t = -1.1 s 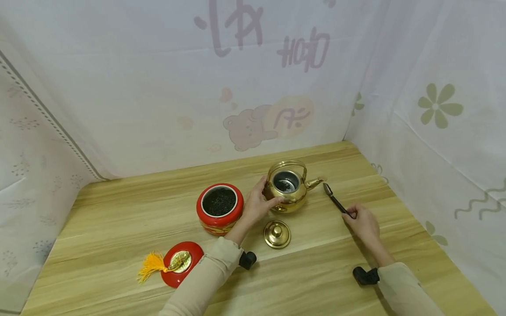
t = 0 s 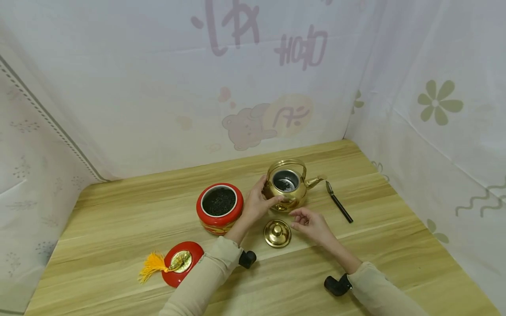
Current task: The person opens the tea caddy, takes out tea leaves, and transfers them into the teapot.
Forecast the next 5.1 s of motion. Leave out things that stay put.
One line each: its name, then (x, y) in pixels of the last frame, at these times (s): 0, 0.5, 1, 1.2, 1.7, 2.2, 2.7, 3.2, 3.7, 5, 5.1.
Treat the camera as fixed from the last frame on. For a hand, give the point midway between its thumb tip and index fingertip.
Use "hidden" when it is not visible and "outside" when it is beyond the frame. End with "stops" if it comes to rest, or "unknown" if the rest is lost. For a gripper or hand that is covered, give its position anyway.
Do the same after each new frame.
gold teapot lid: (277, 233) (277, 233) (287, 228) (293, 215) (288, 188) (285, 182) stops
right hand: (285, 223) (270, 235) (281, 227) (289, 214) (285, 186) (281, 177) stops

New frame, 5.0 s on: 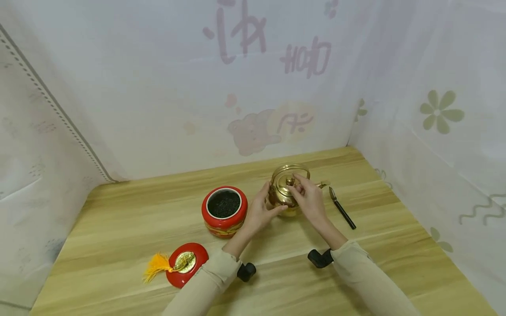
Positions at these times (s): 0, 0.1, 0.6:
left hand: (271, 193) (271, 196) (238, 221)
right hand: (284, 181) (283, 182) (264, 188)

